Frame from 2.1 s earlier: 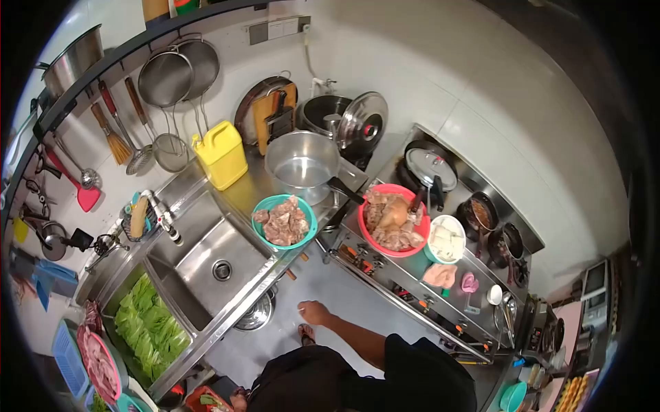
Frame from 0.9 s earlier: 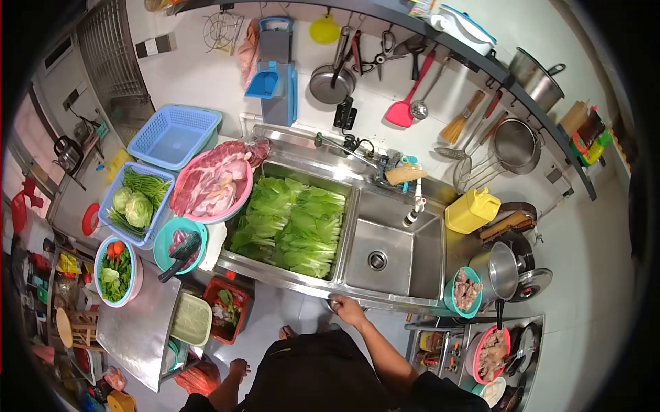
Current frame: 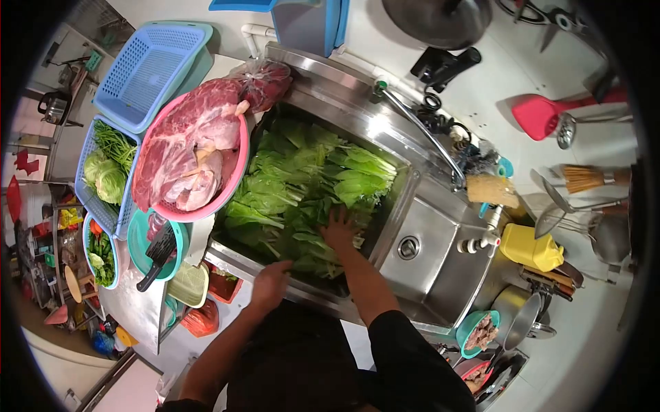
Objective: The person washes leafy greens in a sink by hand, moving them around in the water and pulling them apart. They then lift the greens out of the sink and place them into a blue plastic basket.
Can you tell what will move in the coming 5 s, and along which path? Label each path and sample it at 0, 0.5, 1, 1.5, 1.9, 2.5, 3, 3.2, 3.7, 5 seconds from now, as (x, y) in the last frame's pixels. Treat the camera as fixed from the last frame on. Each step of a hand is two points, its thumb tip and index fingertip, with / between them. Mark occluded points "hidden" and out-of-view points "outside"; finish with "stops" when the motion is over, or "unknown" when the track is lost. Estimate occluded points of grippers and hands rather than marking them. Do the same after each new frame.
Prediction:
pile of leafy greens: (304, 198) (317, 195) (314, 198) (313, 196) (314, 199) (315, 203) (312, 200) (311, 203) (308, 205) hidden
left hand: (287, 275)/(289, 264) (329, 254)/(338, 240) (331, 238)/(336, 220) (342, 235)/(349, 224) (359, 168)/(361, 150) (363, 192)/(365, 166) (318, 140)/(313, 132) (316, 139)/(309, 133) (295, 146)/(294, 143) unknown
right hand: (320, 227)/(333, 209) (354, 248)/(354, 243) (341, 246)/(339, 245) (341, 259)/(339, 259) (340, 258)/(328, 251) (350, 238)/(340, 230) (350, 254)/(336, 243) (348, 250)/(336, 236) (344, 247)/(338, 234) (312, 263)/(305, 263)

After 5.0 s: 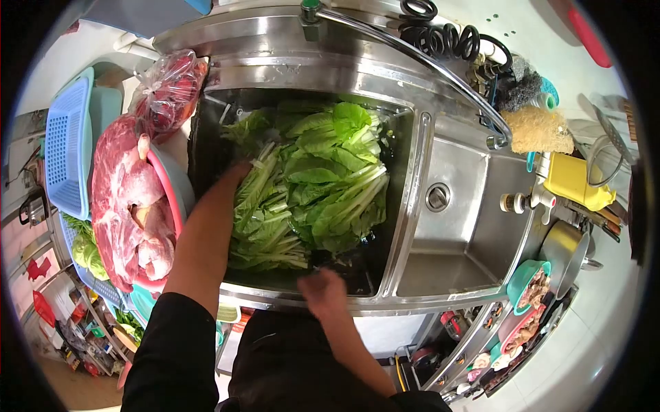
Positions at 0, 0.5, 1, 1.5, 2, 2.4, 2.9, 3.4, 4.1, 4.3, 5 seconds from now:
right hand: (325, 267)/(319, 264) (315, 230)/(299, 227) (363, 201)/(363, 196) (287, 133)/(300, 119) (298, 175)/(305, 149) (364, 205)/(361, 215) (362, 168)/(364, 177) (357, 171)/(381, 163) (341, 168)/(372, 155) (351, 165)/(377, 163) (333, 216)/(355, 218)

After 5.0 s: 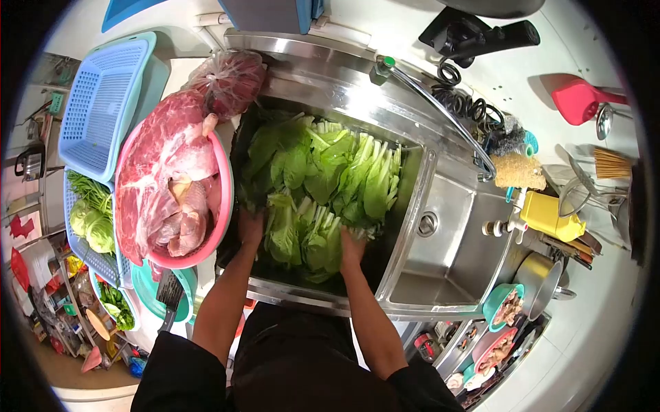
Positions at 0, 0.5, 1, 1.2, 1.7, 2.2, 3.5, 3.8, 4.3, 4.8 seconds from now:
bunch of leafy greens: hidden hidden hidden hidden hidden (348, 250) (338, 248) (339, 247) (335, 246) (326, 248)
left hand: (262, 209)/(245, 200) (253, 229)/(252, 226) (277, 232)/(273, 223) (329, 244)/(313, 216) (303, 235)/(293, 201) (348, 251)/(353, 229) (346, 235)/(334, 229) (344, 229)/(333, 225) (340, 231)/(326, 227) (334, 239)/(321, 233)
right hand: (344, 226)/(358, 231) (347, 242)/(360, 222) (333, 263)/(338, 244) (357, 260)/(372, 248) (355, 242)/(361, 237) (364, 238)/(371, 236) (353, 235)/(353, 232) (354, 236)/(356, 234) (353, 230)/(355, 229) (348, 233)/(355, 227)

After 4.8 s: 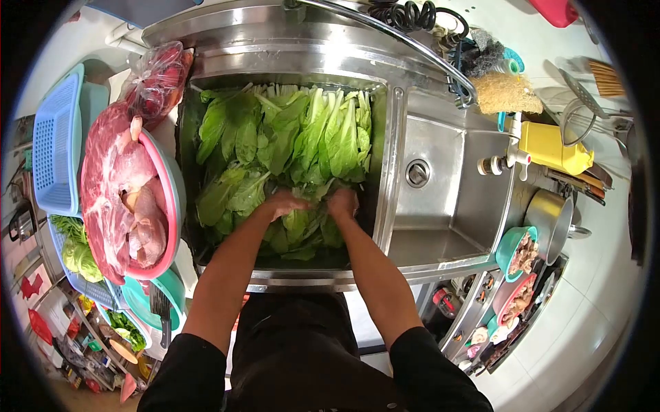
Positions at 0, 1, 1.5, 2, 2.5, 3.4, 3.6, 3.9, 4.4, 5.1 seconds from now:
bunch of leafy greens: (307, 220) (306, 217) (310, 218) (310, 219) (314, 214) (314, 209) (310, 210) (315, 221) (317, 218) (313, 216)
left hand: (311, 209)/(299, 206) (302, 201)/(293, 194) (305, 198)/(288, 194) (306, 206)/(289, 194) (315, 201)/(309, 190) (312, 190)/(304, 188) (313, 201)/(306, 195) (310, 205)/(301, 193) (319, 209)/(307, 192) (308, 211)/(305, 197)
right hand: (329, 199)/(337, 191) (329, 214)/(332, 217) (341, 196)/(353, 195) (346, 214)/(355, 205) (331, 204)/(334, 199) (318, 204)/(323, 190) (314, 201)/(319, 192) (324, 206)/(323, 200) (322, 213)/(325, 200) (316, 212)/(321, 199)

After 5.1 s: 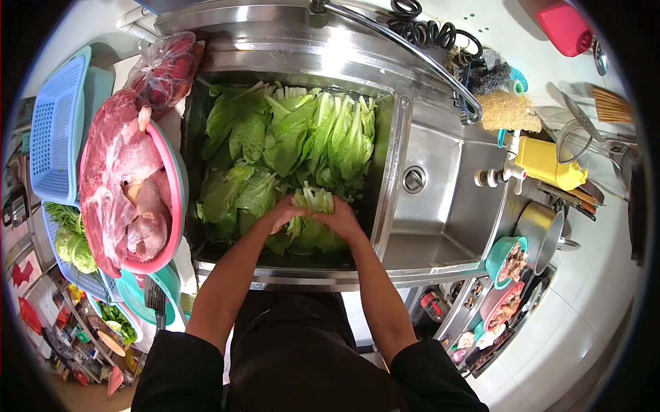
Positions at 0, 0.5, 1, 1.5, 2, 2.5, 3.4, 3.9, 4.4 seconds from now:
bunch of leafy greens: (312, 216) (320, 214) (318, 213) (317, 223) (350, 239) outside (341, 199) (332, 230) (264, 241)
left hand: (308, 211)/(304, 197) (315, 207)/(301, 193) (315, 210)/(315, 197) (312, 211)/(308, 200) (335, 253)/(340, 238) outside (329, 226)/(330, 201) (365, 259)/(339, 208) (179, 206)/(215, 174)
right hand: (316, 212)/(322, 201) (324, 208)/(328, 201) (320, 211)/(321, 201) (329, 210)/(330, 204) (356, 254)/(361, 237) outside (345, 225)/(340, 198) (414, 237)/(339, 215) (510, 240)/(452, 190)

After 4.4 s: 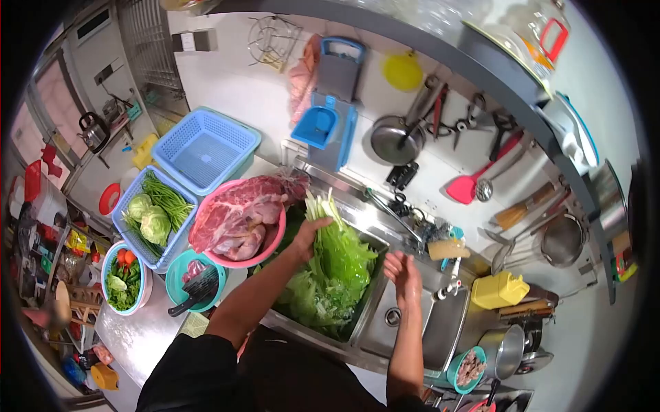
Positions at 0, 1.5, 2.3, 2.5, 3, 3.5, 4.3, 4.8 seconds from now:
pile of leafy greens: (309, 290) (309, 290) (337, 252) (336, 253) (342, 239) (338, 247) (341, 240) (334, 248)
bunch of leafy greens: (335, 247) (217, 167) stops
left hand: (330, 218)/(335, 221) (309, 199)/(314, 189) (344, 260)/(332, 250) (333, 259)/(320, 252) (346, 254)/(346, 245) (354, 254)/(334, 255) (344, 246)/(342, 250) (342, 257)/(333, 258)
right hand: (412, 256)/(396, 253) (347, 305)/(347, 304) (351, 256)/(361, 270) (345, 257)/(356, 264) (357, 263)/(362, 263) (347, 265)/(352, 268) (349, 258)/(355, 259) (345, 258)/(349, 264)

